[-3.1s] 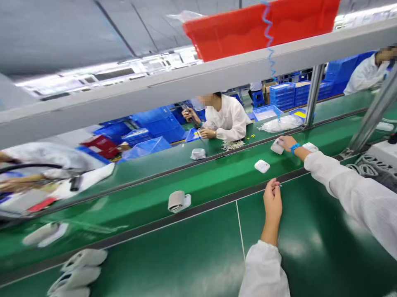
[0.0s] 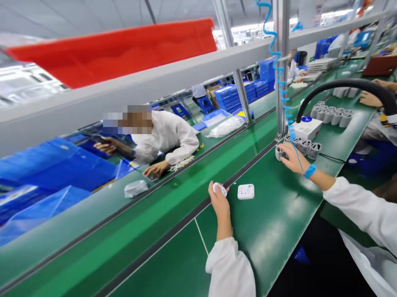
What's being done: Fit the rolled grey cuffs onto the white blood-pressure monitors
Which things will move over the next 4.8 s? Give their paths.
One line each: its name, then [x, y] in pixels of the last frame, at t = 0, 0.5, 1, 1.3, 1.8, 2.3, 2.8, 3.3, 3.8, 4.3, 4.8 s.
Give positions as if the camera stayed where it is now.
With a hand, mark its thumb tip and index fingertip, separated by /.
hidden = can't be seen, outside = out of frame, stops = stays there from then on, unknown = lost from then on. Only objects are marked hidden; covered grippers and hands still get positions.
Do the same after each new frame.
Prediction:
white blood-pressure monitor: [220, 189] [221, 189] [221, 189] [221, 190] [221, 189] [227, 185] [231, 186] [228, 189] [234, 188] stops
rolled grey cuff: [281, 153] [280, 154] [278, 155] [277, 154] [274, 153] [266, 157] [250, 170] [247, 168] [245, 177] [244, 179] [245, 181]
left hand: [215, 184]/[212, 181] [218, 184]/[215, 180] [219, 184]/[215, 180] [218, 184]/[215, 180] [219, 184]/[215, 180] [215, 184]/[222, 177] [217, 183]/[226, 175] [215, 187]/[227, 176] [227, 188]/[229, 177] [229, 189]/[231, 177] [233, 190]/[231, 176]
right hand: [281, 159]/[275, 147] [280, 158]/[273, 149] [277, 158]/[275, 151] [275, 156]/[276, 149] [274, 152]/[276, 149] [262, 157]/[268, 151] [248, 166]/[249, 166] [249, 171]/[245, 164] [247, 180]/[240, 178] [247, 185]/[239, 178] [246, 187]/[241, 179]

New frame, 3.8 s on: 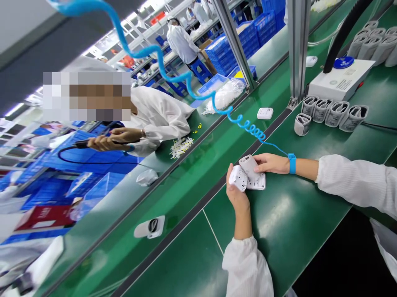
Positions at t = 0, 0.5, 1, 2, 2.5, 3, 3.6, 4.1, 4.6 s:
white blood-pressure monitor: [238, 178] [239, 178] [240, 179] [238, 172] [239, 167] [240, 169] [241, 176] [247, 174] [249, 172]
rolled grey cuff: [249, 166] [249, 169] [250, 172] [250, 168] [248, 167] [247, 169] [245, 184] [251, 181] [254, 179]
left hand: [227, 185]/[231, 164] [229, 186]/[232, 165] [234, 188]/[232, 165] [241, 177]/[240, 168] [241, 170]/[238, 165] [245, 170]/[241, 165] [247, 179]/[244, 173] [256, 181]/[249, 169] [253, 179]/[249, 168]
right hand: [252, 171]/[243, 166] [253, 178]/[243, 167] [251, 180]/[245, 169] [250, 176]/[242, 161] [257, 171]/[238, 165] [258, 175]/[238, 168] [249, 169]/[241, 167] [258, 177]/[244, 168] [258, 175]/[244, 167]

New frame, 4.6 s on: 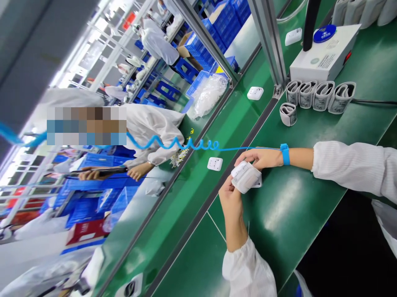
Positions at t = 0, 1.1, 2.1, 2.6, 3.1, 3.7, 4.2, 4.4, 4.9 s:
white blood-pressure monitor: [241, 172] [236, 187] [220, 183] [237, 165] [238, 169] [229, 161] [215, 115] [210, 121] [197, 139]
white blood-pressure monitor: [257, 181] [257, 181] hidden hidden [250, 180] [252, 180] [250, 183] stops
rolled grey cuff: [247, 178] [228, 188] [234, 188] [239, 186] [247, 182] [233, 172] [213, 123] [207, 126] [192, 145]
white blood-pressure monitor: [255, 93] [255, 93] [255, 93] [255, 93] [255, 93] [255, 93] [255, 93] [255, 93] [170, 190]
left hand: [246, 178]/[241, 168] [232, 175]/[219, 168] unknown
right hand: [249, 175]/[235, 167] [241, 172]/[237, 165] [242, 156]/[243, 151] [237, 152]/[242, 150] [244, 150]/[244, 145] [251, 141]/[249, 137] [228, 105]/[229, 102] [226, 115]/[228, 108] [222, 153]/[214, 140]

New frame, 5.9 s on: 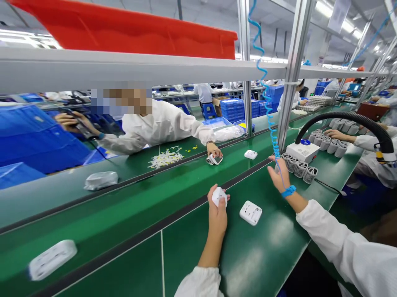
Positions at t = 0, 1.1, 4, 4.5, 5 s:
white blood-pressure monitor: [219, 196] [213, 207] hidden hidden [212, 181]
rolled grey cuff: [277, 168] [246, 178] hidden hidden [247, 184]
left hand: [220, 195]/[216, 185] [226, 188]/[229, 184] unknown
right hand: [268, 168]/[267, 159] [240, 188]/[237, 172] unknown

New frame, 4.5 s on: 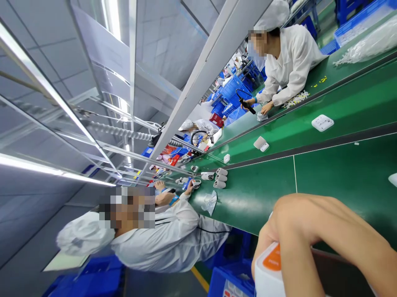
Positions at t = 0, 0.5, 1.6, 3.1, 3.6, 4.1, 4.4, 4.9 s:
white blood-pressure monitor: hidden [385, 134] outside outside outside outside outside outside
rolled grey cuff: hidden outside outside outside outside outside outside [394, 136]

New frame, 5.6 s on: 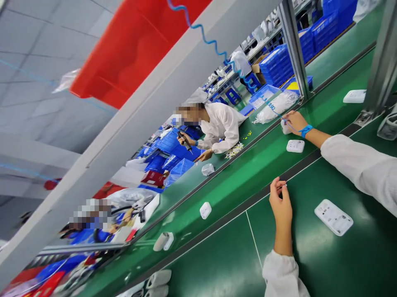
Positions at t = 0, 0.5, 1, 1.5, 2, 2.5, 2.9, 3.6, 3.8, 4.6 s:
white blood-pressure monitor: [286, 125] [279, 137] [279, 137] [279, 137] [279, 137] [279, 137] [279, 137] [279, 137] [279, 137] hidden
rolled grey cuff: [286, 128] [280, 147] [280, 147] [280, 147] [280, 147] [280, 147] [280, 147] [280, 147] [280, 147] hidden
white blood-pressure monitor: [295, 146] [295, 146] [283, 174] [287, 183] [292, 182] [295, 190] [299, 192] stops
rolled grey cuff: [392, 126] [392, 126] [392, 126] [392, 126] [392, 126] [353, 186] [346, 194] [334, 202] [341, 191] hidden
rolled grey cuff: outside outside outside outside outside [377, 181] [357, 180] hidden hidden hidden
left hand: [284, 184]/[278, 177] [285, 185]/[281, 177] [298, 187]/[274, 173] [300, 190]/[288, 173] [305, 189]/[295, 174] [329, 197]/[323, 179] [362, 205]/[358, 201] [349, 213]/[341, 211] [364, 212]/[353, 189] outside/[387, 181]

